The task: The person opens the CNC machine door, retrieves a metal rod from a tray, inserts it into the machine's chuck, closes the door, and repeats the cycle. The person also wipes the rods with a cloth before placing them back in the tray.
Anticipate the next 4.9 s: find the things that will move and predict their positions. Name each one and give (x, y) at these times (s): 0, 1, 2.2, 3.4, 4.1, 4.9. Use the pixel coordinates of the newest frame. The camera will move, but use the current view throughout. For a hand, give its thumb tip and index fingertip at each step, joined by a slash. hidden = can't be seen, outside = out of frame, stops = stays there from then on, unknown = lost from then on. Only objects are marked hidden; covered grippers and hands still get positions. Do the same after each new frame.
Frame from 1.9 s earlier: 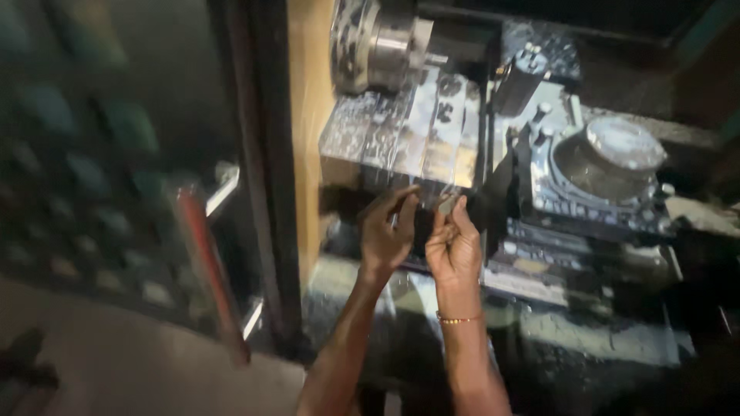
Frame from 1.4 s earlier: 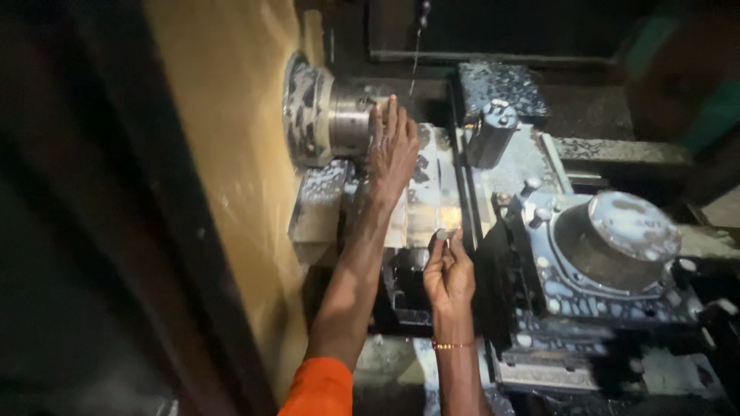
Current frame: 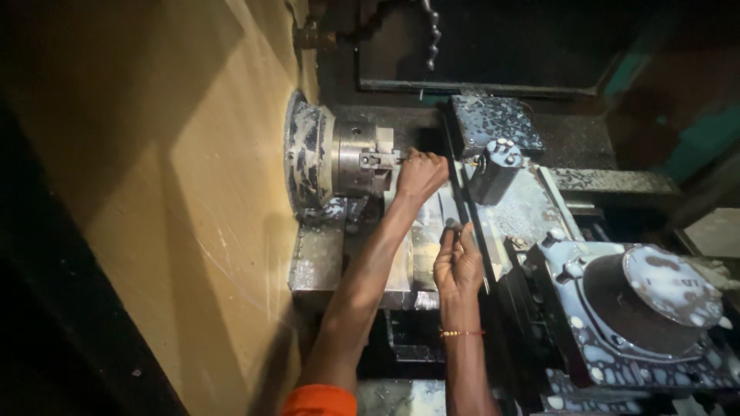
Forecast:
dull metal rod: (451, 231) (439, 163) (394, 159) (399, 156) (398, 156) (393, 164)
shiny metal rod with machined tip: (400, 159) (345, 252) (376, 264) (357, 268) (367, 270) outside
left hand: (441, 155)/(437, 155) (352, 266)/(358, 260) (370, 255)/(373, 248) (361, 260)/(367, 254) (368, 254)/(374, 251) (385, 397)/(380, 371)
right hand: (469, 227)/(463, 225) (432, 155)/(468, 157) (401, 154)/(416, 151) (403, 146)/(415, 145) (404, 141)/(417, 141) (379, 402)/(370, 377)

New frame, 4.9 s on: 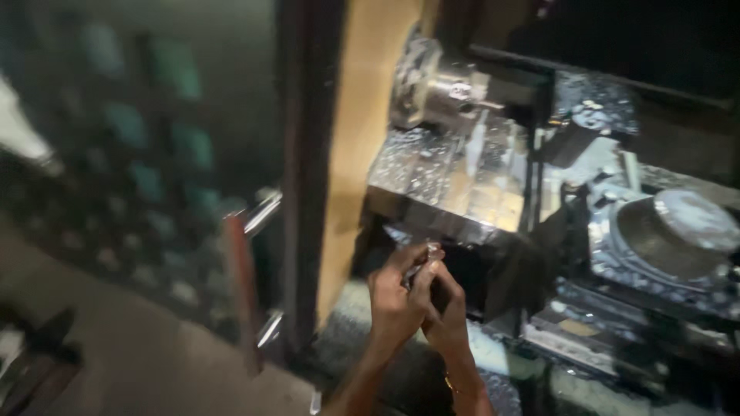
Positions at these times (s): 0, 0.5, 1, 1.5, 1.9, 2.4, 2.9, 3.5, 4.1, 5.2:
black sliding machine door with grid windows: (69, 104) (72, 138) (137, 161) (379, 257) (515, 322) (604, 401) outside stops
shiny metal rod with machined tip: (423, 261) (318, 270) (379, 293) outside outside outside outside outside outside outside
left hand: (425, 264)/(427, 247) (264, 273)/(253, 243) (354, 283)/(345, 247) (577, 383)/(575, 345) outside/(695, 390) outside outside outside outside outside
right hand: (415, 287)/(413, 271) (299, 288)/(295, 272) (361, 297)/(353, 293) (555, 407)/(543, 383) outside outside outside outside outside outside

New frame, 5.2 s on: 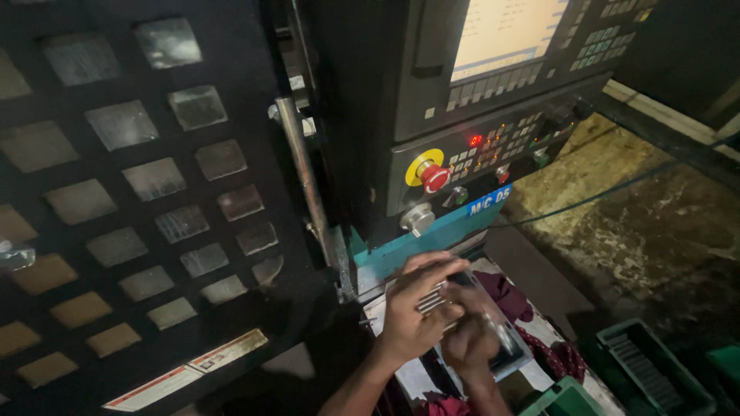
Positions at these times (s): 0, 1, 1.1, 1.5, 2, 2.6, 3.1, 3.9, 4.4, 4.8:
shiny metal rod with machined tip: (445, 289) (439, 317) (442, 321) (481, 302) (447, 304) (431, 295) (430, 292) (430, 292) (430, 292) hidden
crimson wiping cloth: (444, 408) (444, 408) (444, 408) (444, 408) (444, 408) (444, 408) outside (384, 362) (389, 341) (399, 302)
left hand: (458, 301)/(457, 266) (441, 319)/(447, 299) (442, 320)/(449, 303) (413, 306)/(413, 283) (405, 350)/(418, 345) (384, 346)/(394, 343) (393, 348)/(403, 343) (368, 375)/(347, 358) (360, 359)/(357, 351) (398, 339)/(392, 317)
right hand: (455, 298)/(451, 289) (429, 315)/(433, 297) (427, 315)/(435, 295) (476, 308)/(478, 304) (443, 296)/(442, 300) (427, 292)/(421, 288) outside (430, 296)/(442, 289) (421, 288)/(434, 274) (419, 344)/(410, 338)

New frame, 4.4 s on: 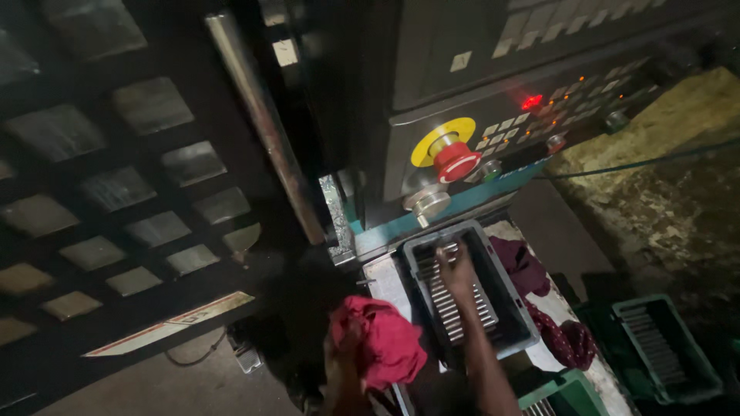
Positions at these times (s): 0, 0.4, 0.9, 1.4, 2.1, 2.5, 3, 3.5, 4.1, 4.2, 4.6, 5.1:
crimson wiping cloth: (379, 340) (391, 323) (325, 403) (329, 408) (299, 400) outside outside outside outside outside outside hidden
left hand: (355, 320)/(355, 309) (396, 315)/(392, 291) (334, 334)/(369, 262) (398, 356)/(399, 294) (392, 358)/(432, 299) (416, 310)/(399, 262) (385, 344)/(399, 330) (410, 360)/(437, 307) (398, 320)/(423, 303) (382, 309)/(397, 290) (410, 364)/(446, 305) (422, 359)/(427, 292)
right hand: (431, 249)/(449, 233) (420, 316)/(411, 305) (440, 308)/(413, 283) (428, 309)/(429, 286) (456, 297)/(442, 287) (416, 352)/(435, 292) (405, 364)/(406, 306) (462, 293)/(447, 270) (456, 284)/(447, 270) (477, 292)/(457, 268) (491, 287)/(466, 241) (408, 337)/(420, 250)

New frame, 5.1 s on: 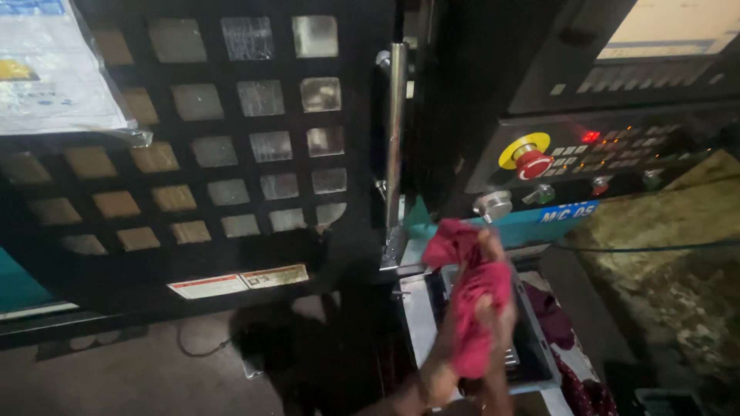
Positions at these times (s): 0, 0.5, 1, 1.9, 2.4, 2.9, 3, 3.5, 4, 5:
crimson wiping cloth: (474, 295) (417, 388) (437, 412) hidden hidden hidden hidden hidden hidden hidden
left hand: (476, 332)/(484, 282) (401, 283)/(410, 275) (401, 307)/(408, 303) (280, 117)/(258, 73) (285, 116)/(263, 72) stops
right hand: (473, 302)/(485, 246) (427, 393)/(434, 361) (420, 373)/(424, 354) (362, 134)/(347, 95) (365, 125)/(353, 96) (374, 113)/(352, 93) (378, 111)/(353, 92) (383, 110)/(353, 82) (385, 112)/(354, 75) (386, 112)/(356, 76)

